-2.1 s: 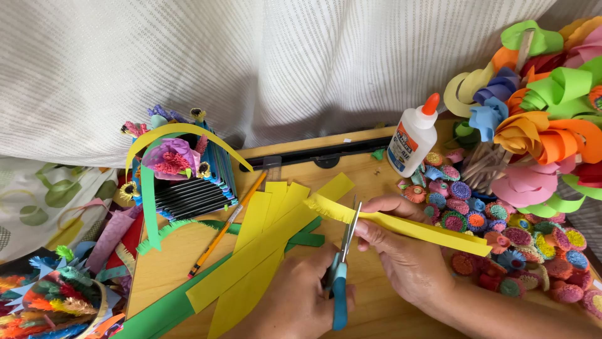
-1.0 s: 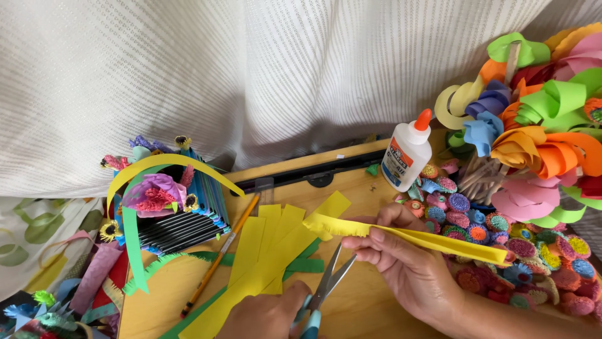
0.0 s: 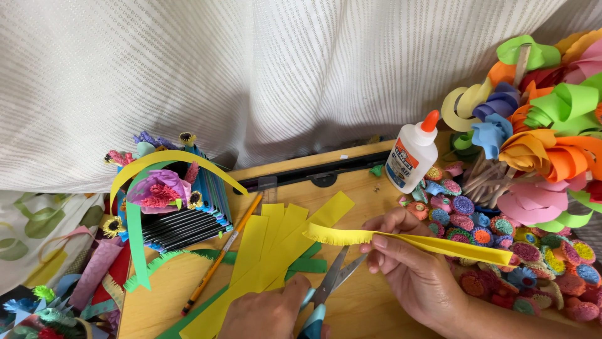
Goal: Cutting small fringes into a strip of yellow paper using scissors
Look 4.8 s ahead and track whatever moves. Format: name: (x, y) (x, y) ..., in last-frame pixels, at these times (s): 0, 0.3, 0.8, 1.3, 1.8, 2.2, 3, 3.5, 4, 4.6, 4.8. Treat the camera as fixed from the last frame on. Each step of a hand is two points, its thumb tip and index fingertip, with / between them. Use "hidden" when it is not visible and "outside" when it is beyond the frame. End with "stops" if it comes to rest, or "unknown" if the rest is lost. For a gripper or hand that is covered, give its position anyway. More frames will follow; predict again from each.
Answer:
blue-handled scissors: (322, 294) (323, 294) (322, 293) (326, 293) (328, 291) (330, 291) (328, 322) (328, 333) (327, 301) (339, 294) (341, 293)
folded yellow paper strip with fringe: (404, 240) (405, 239) (405, 234) (420, 252) (409, 259) (416, 250) (428, 235) (424, 243) (430, 244) (441, 260) (440, 263)
left hand: (327, 331)/(299, 296) (327, 330)/(301, 298) (326, 328)/(300, 296) (331, 327)/(306, 290) (336, 323)/(315, 290) (344, 334)/(307, 277) (299, 328)/(286, 325) (295, 338)/(282, 338) outside/(303, 288) (332, 335)/(330, 304) outside/(333, 301)
right hand: (374, 239)/(389, 235) (376, 239)/(387, 234) (376, 241)/(380, 221) (373, 248)/(381, 241) (362, 260)/(358, 245) (367, 248)/(366, 242) (380, 223)/(374, 219) (373, 235)/(368, 227) (376, 231)/(373, 222) (376, 243)/(386, 216) (374, 248)/(381, 220)

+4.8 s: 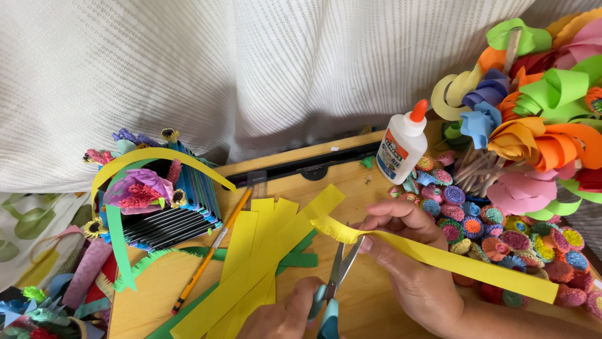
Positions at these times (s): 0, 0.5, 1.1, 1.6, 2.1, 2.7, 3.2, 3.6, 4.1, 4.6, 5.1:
folded yellow paper strip with fringe: (428, 254) (426, 263) (420, 262) (416, 257) (417, 256) (417, 255) (413, 252) (410, 251) (409, 248) stops
left hand: (334, 333)/(325, 293) (349, 338)/(325, 293) (346, 336)/(323, 293) (344, 333)/(324, 287) (346, 335)/(325, 290) (350, 336)/(327, 288) (351, 336)/(328, 288) (348, 331)/(326, 284) (350, 333)/(327, 287) (346, 330)/(326, 284) (347, 329)/(326, 280)
right hand: (362, 241)/(370, 212) (356, 250)/(365, 226) (352, 254)/(358, 228) (356, 252)/(355, 226) (357, 251)/(355, 226) (356, 249)/(355, 224) (358, 246)/(359, 223) (358, 247)/(362, 230) (359, 243)/(365, 237) (358, 247)/(365, 236) (359, 242)/(367, 233)

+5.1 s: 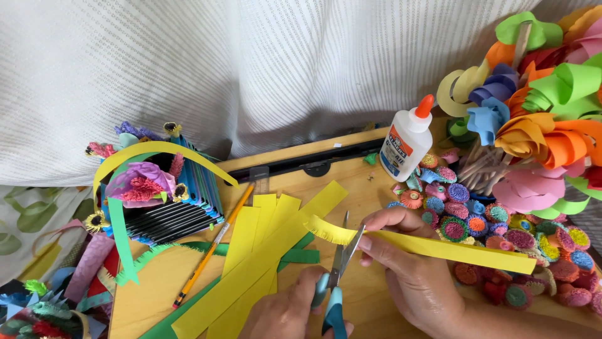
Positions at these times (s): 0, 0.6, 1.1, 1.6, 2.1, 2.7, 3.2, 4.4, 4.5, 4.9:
blue-handled scissors: (336, 276) (319, 263) (334, 277) (337, 277) stops
folded yellow paper strip with fringe: (417, 245) (402, 238) (398, 230) (399, 241) (393, 242) stops
left hand: (348, 326)/(327, 277) (334, 313)/(316, 266) (357, 334)/(327, 288) (352, 326)/(331, 287) (351, 323)/(335, 286) (351, 319)/(337, 285) (349, 318)/(339, 287) (352, 321)/(336, 296) (345, 322)/(339, 292) (351, 320)/(340, 291)
right hand: (361, 239)/(369, 230) (380, 233)/(365, 223) (368, 231)/(369, 219) (360, 240)/(367, 230) stops

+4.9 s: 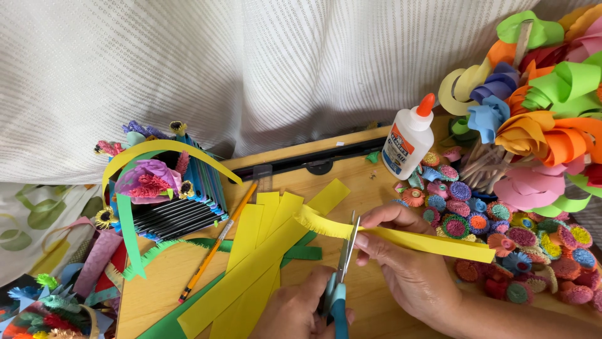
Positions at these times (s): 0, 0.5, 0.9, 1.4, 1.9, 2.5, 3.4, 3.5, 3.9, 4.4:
left hand: (352, 316)/(341, 288) (339, 316)/(342, 283) (340, 316)/(344, 282) (345, 311)/(344, 283) (350, 310)/(340, 284) (355, 313)/(345, 285) (339, 314)/(341, 285) (337, 313)/(340, 283) (342, 312)/(341, 282) (354, 316)/(347, 280)

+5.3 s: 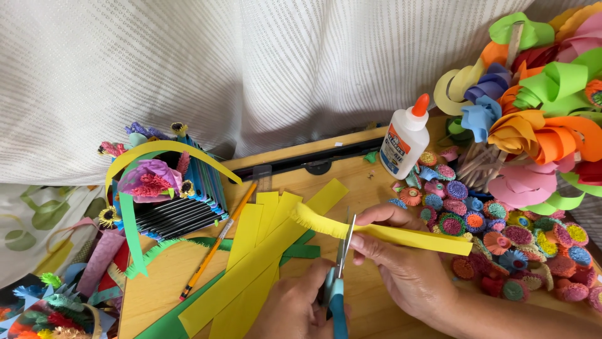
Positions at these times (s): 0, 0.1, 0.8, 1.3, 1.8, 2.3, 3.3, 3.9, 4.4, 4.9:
left hand: (349, 313)/(343, 283) (333, 312)/(338, 286) (350, 311)/(347, 282) (335, 309)/(340, 283) (351, 311)/(344, 281) (359, 313)/(347, 283) (355, 312)/(345, 277) (357, 311)/(343, 279) (353, 310)/(345, 280) (356, 313)/(345, 284)

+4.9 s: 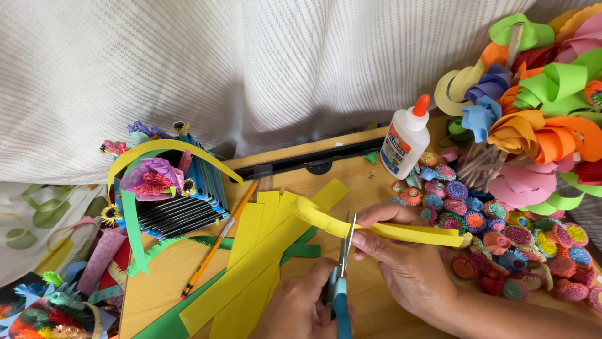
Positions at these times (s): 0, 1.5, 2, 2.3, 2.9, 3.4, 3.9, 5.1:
blue-handled scissors: (341, 269) (340, 269) (341, 270) (339, 268) (341, 269) (340, 269) (340, 267) (309, 288)
left hand: (356, 312)/(345, 283) (346, 310)/(344, 280) (355, 313)/(345, 283) (343, 307)/(343, 280) (355, 315)/(347, 283) (350, 311)/(345, 285) (349, 307)/(344, 282) (275, 300)/(278, 275)
right hand: (357, 238)/(363, 226) (356, 237)/(361, 224) (354, 240)/(359, 226) (355, 238)/(361, 225) (355, 239)/(359, 224) (355, 239)/(360, 222) (355, 237)/(360, 221) (367, 224)/(370, 215)

